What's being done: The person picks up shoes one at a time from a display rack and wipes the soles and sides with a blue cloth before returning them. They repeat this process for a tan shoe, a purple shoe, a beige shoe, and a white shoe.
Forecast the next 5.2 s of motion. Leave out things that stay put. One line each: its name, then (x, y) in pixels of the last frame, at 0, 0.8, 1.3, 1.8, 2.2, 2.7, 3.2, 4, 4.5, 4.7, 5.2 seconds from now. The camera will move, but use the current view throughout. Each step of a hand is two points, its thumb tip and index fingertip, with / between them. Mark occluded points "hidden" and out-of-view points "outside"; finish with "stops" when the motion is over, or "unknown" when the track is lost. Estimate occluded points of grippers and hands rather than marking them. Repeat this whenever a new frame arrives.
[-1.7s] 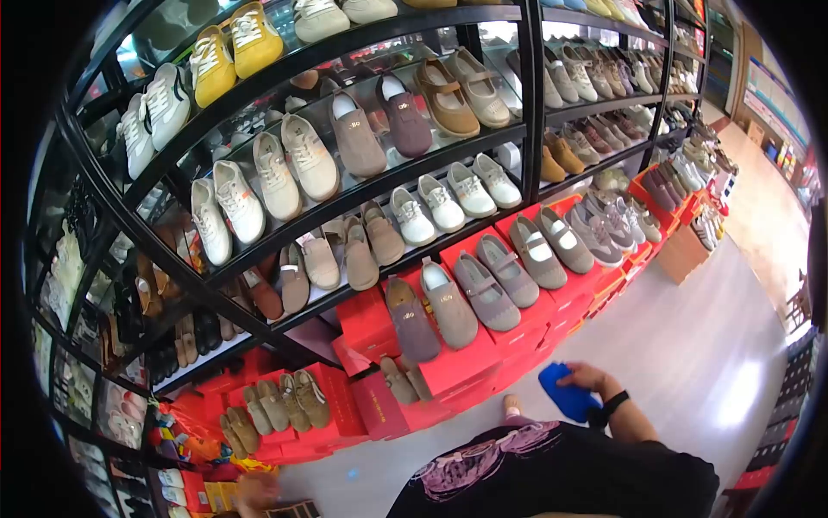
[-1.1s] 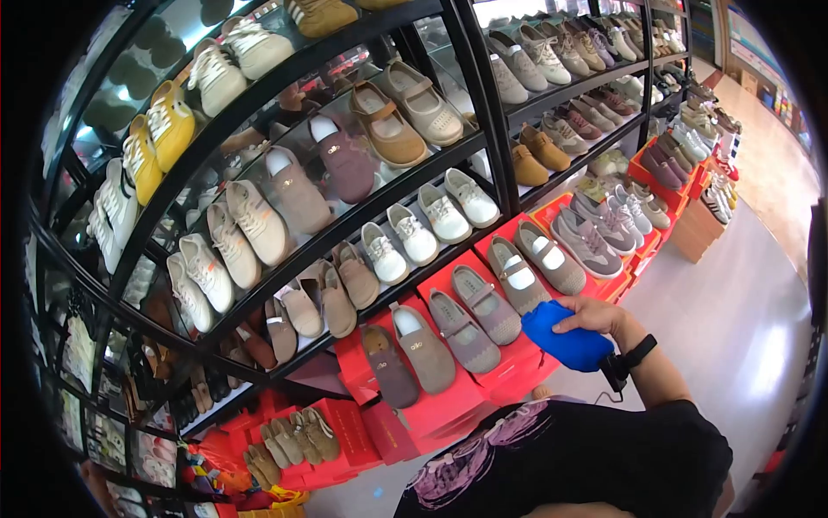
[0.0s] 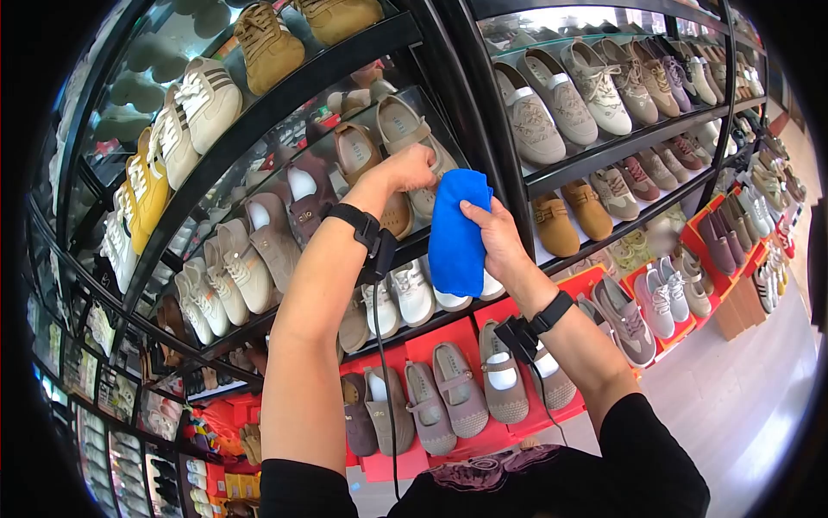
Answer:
blue cloth: (458, 233) (464, 287) (423, 421) (459, 411) (459, 404) (452, 425) (462, 438) (491, 420) (450, 280) (446, 249) (459, 252)
beige mary jane shoe: (413, 149) (431, 360) (367, 347) (395, 377) (445, 369) (362, 345) (365, 359) (364, 281) (399, 158) (406, 140) (422, 147)
left hand: (437, 186)/(422, 176) (425, 422)/(421, 398) (401, 401)/(386, 389) (437, 369)/(446, 365) (407, 353)/(439, 345) (290, 335)/(304, 318) (301, 360)/(326, 331) (415, 338)/(425, 315) (427, 204)/(423, 185) (432, 182)/(428, 165) (440, 185)/(436, 165)
right hand: (463, 203)/(462, 194) (479, 306)/(474, 268) (451, 437)/(427, 414) (471, 426)/(449, 405) (475, 418)/(452, 407) (461, 432)/(452, 408) (462, 417)/(454, 400) (503, 396)/(483, 367) (456, 251)/(447, 235) (455, 221)/(448, 208) (459, 226)/(455, 212)

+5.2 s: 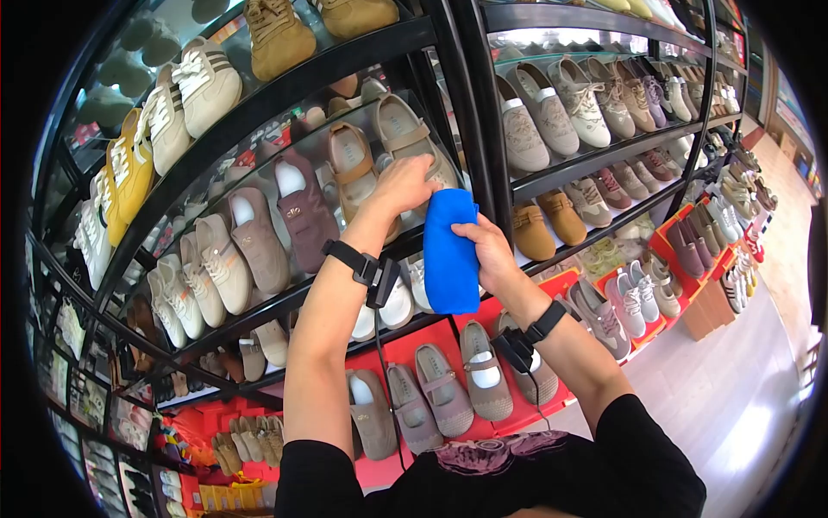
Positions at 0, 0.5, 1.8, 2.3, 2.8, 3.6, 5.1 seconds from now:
blue cloth: (452, 251) (401, 264) (413, 388) (338, 434) (393, 426) (352, 418) (367, 398)
tan mary jane shoe: (356, 172) (359, 184) (401, 431) (370, 454) (318, 411) (302, 383) (348, 431)
left hand: (432, 186)/(427, 167) (366, 164)/(357, 159) (408, 442)/(413, 441) (360, 445)/(366, 444) (301, 409)/(316, 400) (268, 406)/(286, 388) (316, 428)/(331, 415)
right hand: (454, 226)/(448, 212) (402, 237)/(396, 224) (408, 386)/(402, 369) (369, 443)/(336, 429) (410, 432)/(391, 411) (364, 418)/(348, 394) (371, 404)/(361, 386)

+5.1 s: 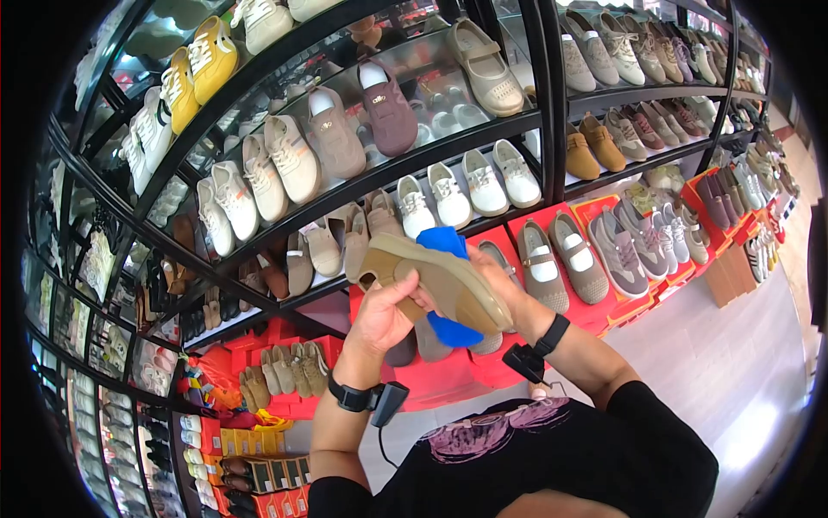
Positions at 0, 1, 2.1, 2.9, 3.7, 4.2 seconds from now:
blue cloth: (446, 259) (485, 147) (602, 259) (485, 387) (450, 370) (401, 210)
tan mary jane shoe: (433, 280) (428, 78) (439, 83) stops
left hand: (401, 272)/(418, 260) (448, 79)/(439, 89) (528, 271)/(525, 252) (398, 451)/(392, 431) (200, 437)/(200, 433) (184, 247)/(188, 246)
right hand: (451, 263)/(440, 249) (493, 123)/(490, 115) (606, 243)/(589, 235) (498, 362)/(486, 350) (448, 349)/(441, 345) (403, 184)/(392, 190)

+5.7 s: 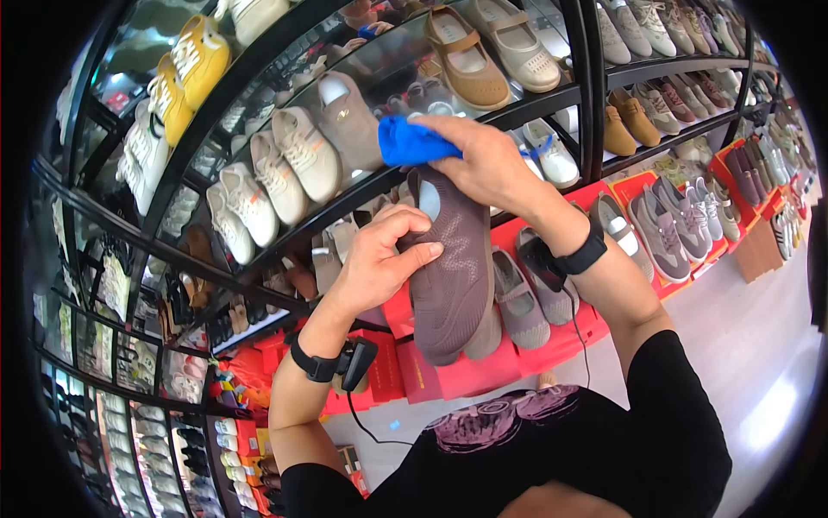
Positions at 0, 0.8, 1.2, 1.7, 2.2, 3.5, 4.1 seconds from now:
blue cloth: (414, 142) (474, 265) (444, 300) (382, 261) (439, 308) (466, 307) (443, 153)
purple slip-on shoe: (448, 265) (411, 272) (454, 225) (396, 240) (337, 244) (358, 213) (400, 87)
left hand: (437, 251)/(426, 235) (399, 272)/(393, 270) (405, 281)/(421, 271) (360, 277)/(378, 263) (317, 277)/(324, 260) (328, 206)/(322, 202) (398, 66)/(393, 60)
right hand: (443, 156)/(422, 121) (495, 294)/(474, 255) (444, 320)/(416, 301) (414, 285)/(381, 255) (438, 291)/(435, 266) (473, 274)/(450, 257) (448, 125)/(446, 116)

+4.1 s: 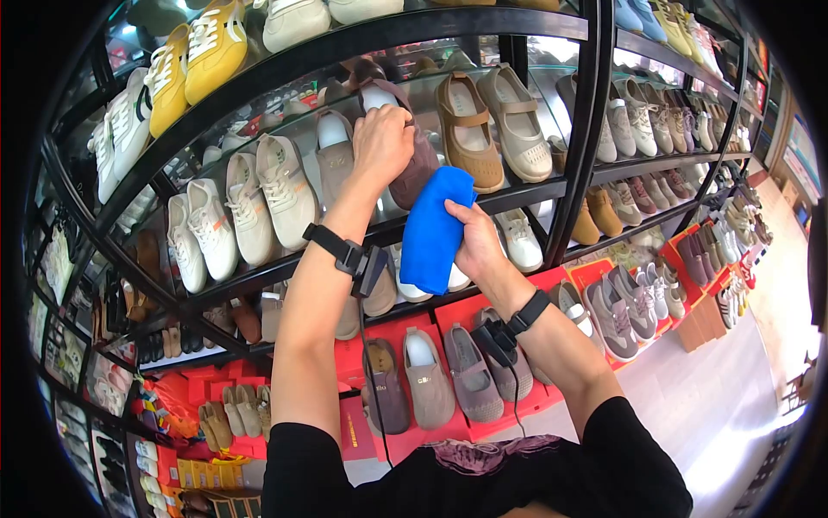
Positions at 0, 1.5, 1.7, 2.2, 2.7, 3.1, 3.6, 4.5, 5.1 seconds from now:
blue cloth: (435, 229) (403, 472) (395, 484) (377, 467) (357, 391) (367, 266) (368, 241) (264, 373) (265, 407)
taupe slip-on shoe: (336, 155) (336, 155) (336, 155) (336, 155) (336, 155) (346, 175) (342, 175) (290, 378) (270, 390)
left hand: (411, 128)/(407, 120) (349, 478)/(349, 481) outside (177, 490)/(181, 492) (83, 309)/(87, 314) (335, 161)/(332, 138) (357, 153)/(348, 141) (258, 361)/(258, 352) (233, 391)/(239, 387)
right hand: (447, 202)/(445, 192) (406, 458)/(405, 448) (394, 471)/(394, 460) (373, 451)/(372, 439) (351, 361)/(347, 354) (377, 233)/(370, 230) (378, 209)/(379, 206) (280, 396)/(267, 364) (274, 414)/(249, 391)

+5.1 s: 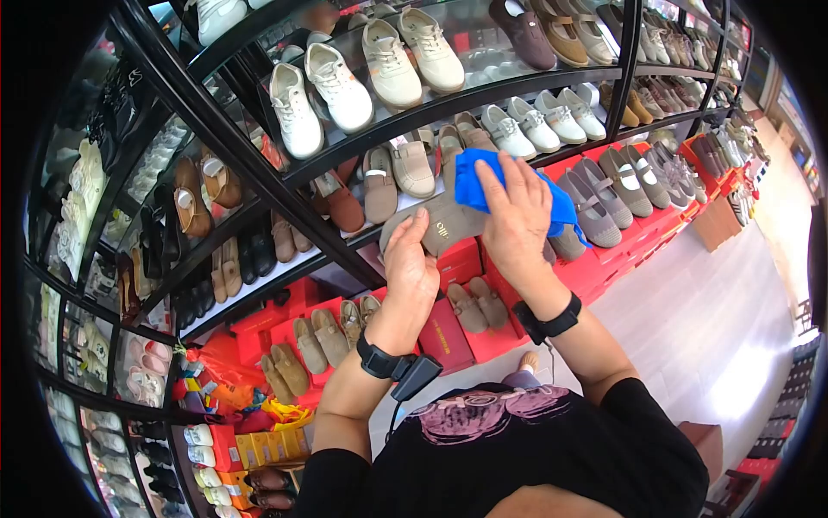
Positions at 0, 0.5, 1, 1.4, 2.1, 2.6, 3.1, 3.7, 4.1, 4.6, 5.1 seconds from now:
blue cloth: (498, 188) (428, 250) (420, 207) (451, 281) (486, 257) (517, 288) (539, 159) (524, 87) (525, 89) (615, 243) (537, 279)
taupe slip-on shoe: (440, 224) (428, 202) (396, 183) (385, 208) (410, 290) (413, 241) (469, 76) (483, 35) stops
left hand: (421, 208)/(424, 207) (383, 227)/(401, 221) (370, 226)/(386, 213) (360, 235)/(373, 213) (365, 267)/(386, 253) (373, 207)/(380, 214) (471, 50)/(457, 50) (492, 18)/(484, 14) (498, 23)/(492, 16) (537, 219)/(530, 214) (471, 316)/(458, 296)
right hand: (498, 204)/(487, 165) (444, 267)/(426, 237) (442, 226)/(426, 192) (457, 250)/(455, 236) (486, 229)/(478, 214) (526, 258)/(503, 234) (548, 129)/(532, 122) (531, 62)/(517, 64) (529, 66)/(518, 69) (620, 226)/(604, 228) (545, 249)/(527, 250)

